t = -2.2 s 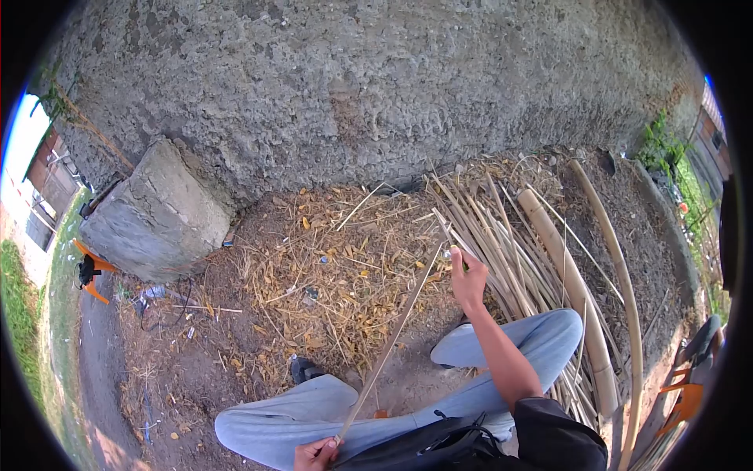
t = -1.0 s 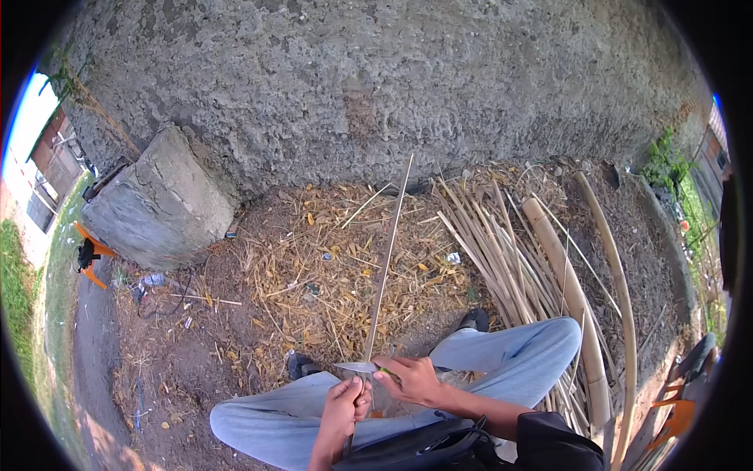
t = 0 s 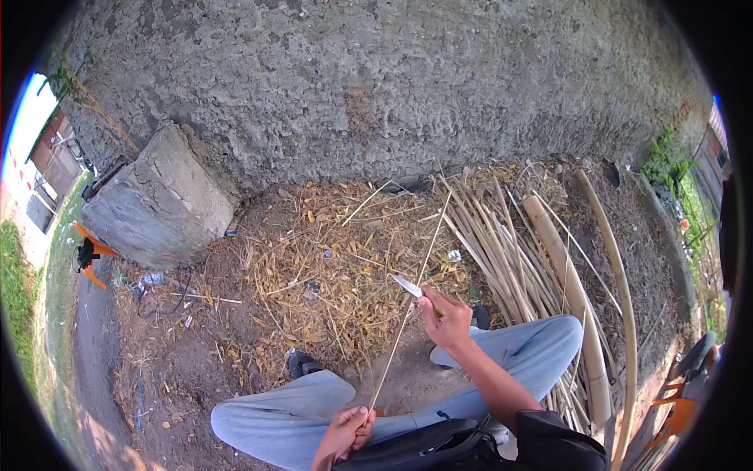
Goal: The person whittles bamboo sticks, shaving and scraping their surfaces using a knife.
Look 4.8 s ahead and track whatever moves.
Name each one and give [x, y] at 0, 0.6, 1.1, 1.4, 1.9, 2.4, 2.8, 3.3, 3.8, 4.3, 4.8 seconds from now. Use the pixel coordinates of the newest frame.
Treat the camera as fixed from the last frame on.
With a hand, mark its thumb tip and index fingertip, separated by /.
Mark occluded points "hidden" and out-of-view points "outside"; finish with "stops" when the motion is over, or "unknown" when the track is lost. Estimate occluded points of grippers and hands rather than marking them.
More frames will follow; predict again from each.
green-handled knife: [420, 296] [455, 275] [438, 301] [422, 309] [483, 279] [588, 326] hidden hidden hidden hidden hidden
thin bamboo strip: [407, 313] [393, 311] [376, 299] [404, 322] [175, 263] [205, 376] [219, 382] [229, 386] stops
left hand: [365, 409]/[373, 421] [344, 411]/[343, 415] [344, 402]/[338, 389] [368, 410]/[357, 390] [204, 430]/[205, 432] [245, 441]/[244, 443] [259, 441]/[258, 443] [267, 444]/[265, 445] [270, 450]/[268, 451] [274, 457]/[271, 459] [275, 460]/[271, 462]
right hand: [422, 299]/[425, 286] [459, 271]/[439, 278] [415, 308]/[415, 310] [402, 317]/[393, 322] [451, 284]/[454, 279] [576, 326]/[578, 334] [548, 338]/[551, 346] stops

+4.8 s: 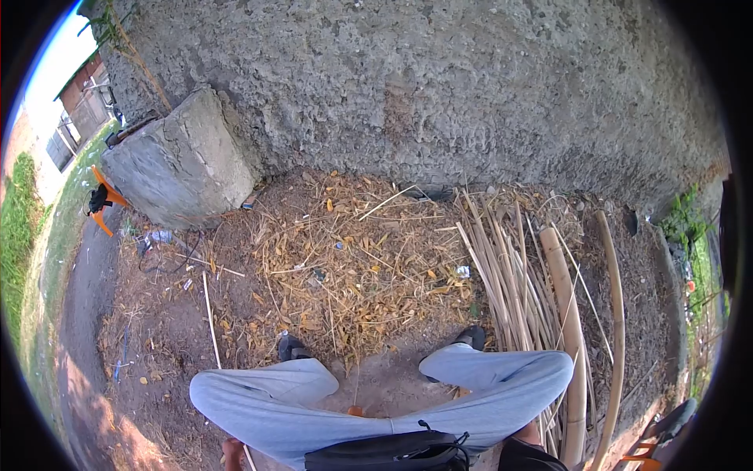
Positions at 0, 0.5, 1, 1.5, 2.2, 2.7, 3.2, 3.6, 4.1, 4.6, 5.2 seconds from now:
green-handled knife: hidden hidden [581, 386] [641, 353] [580, 277] [429, 329] [495, 283] [468, 298] [483, 301] [482, 305] [456, 319]
wider pale bamboo strip: hidden hidden hidden [622, 233] [615, 205] [554, 179] [445, 272] [432, 304] [434, 303] [421, 306] [417, 313]
left hand: [244, 437]/[240, 438] [237, 423]/[234, 423] [219, 419]/[215, 419] [175, 372]/[167, 360] [351, 375]/[338, 342] [381, 343]/[376, 325] [304, 400]/[293, 386] [269, 405]/[264, 400] [246, 389]/[242, 385] [283, 370]/[256, 351] [344, 362]/[342, 342]

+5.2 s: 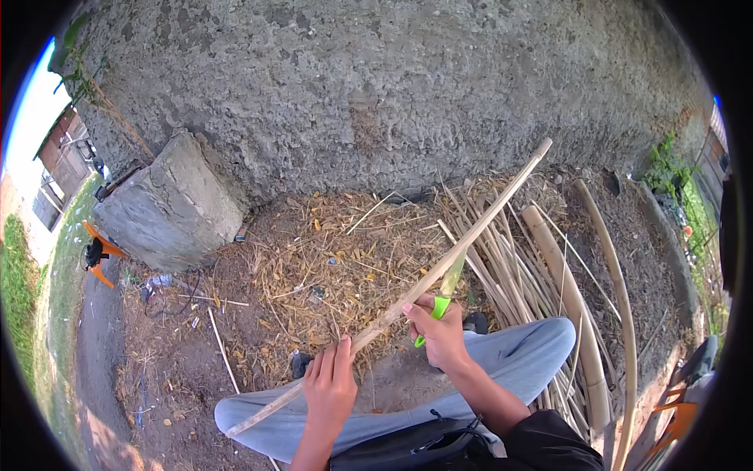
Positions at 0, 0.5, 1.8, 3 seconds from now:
green-handled knife: [442, 300] [389, 343] [380, 356] [430, 293]
wider pale bamboo strip: [406, 301] [390, 288] [388, 298] [404, 311]
left hand: [350, 357]/[345, 338] [347, 383]/[362, 387] [355, 392]/[366, 400] [347, 422]/[357, 428]
right hand: [408, 303]/[405, 303] [393, 351]/[393, 331] [385, 363]/[388, 347] [430, 297]/[437, 291]

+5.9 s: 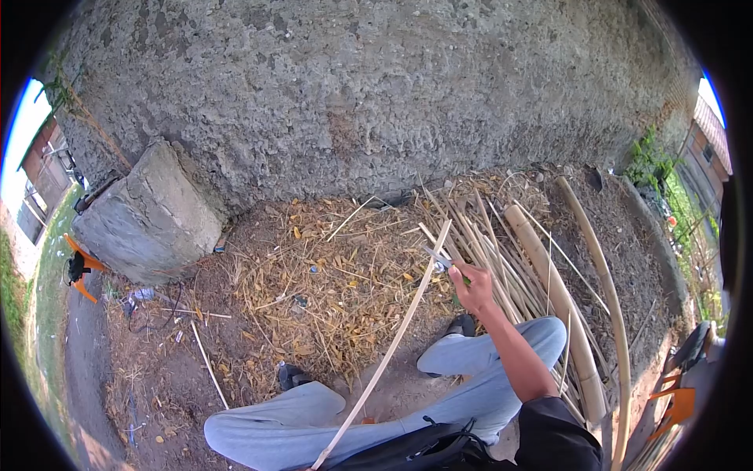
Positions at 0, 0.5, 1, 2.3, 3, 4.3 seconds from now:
green-handled knife: [449, 265] hidden hidden [359, 379] [377, 354] [390, 322]
wider pale bamboo strip: [392, 347] hidden hidden [373, 303] [382, 311] [377, 331]

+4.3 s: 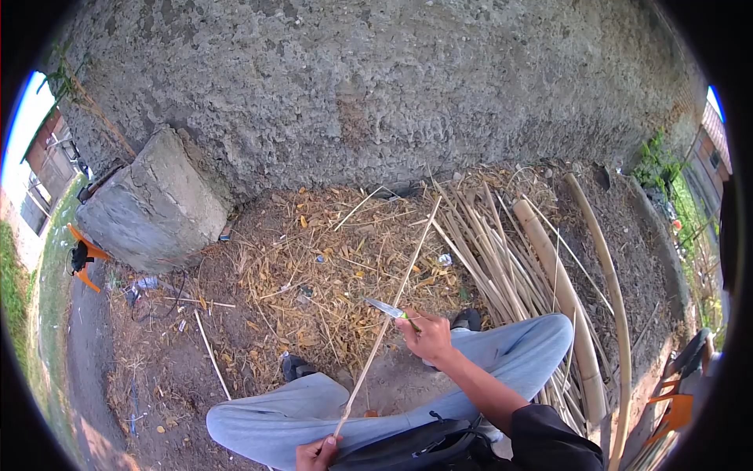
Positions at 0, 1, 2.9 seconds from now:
green-handled knife: [399, 314] [409, 319] [437, 284]
wider pale bamboo strip: [386, 324] [391, 327] [390, 351]
left hand: [332, 439]/[330, 459] [329, 447]/[339, 459] [311, 469]/outside
right hand: [399, 322]/[403, 311] [408, 322]/[412, 314] [433, 288]/[438, 279]

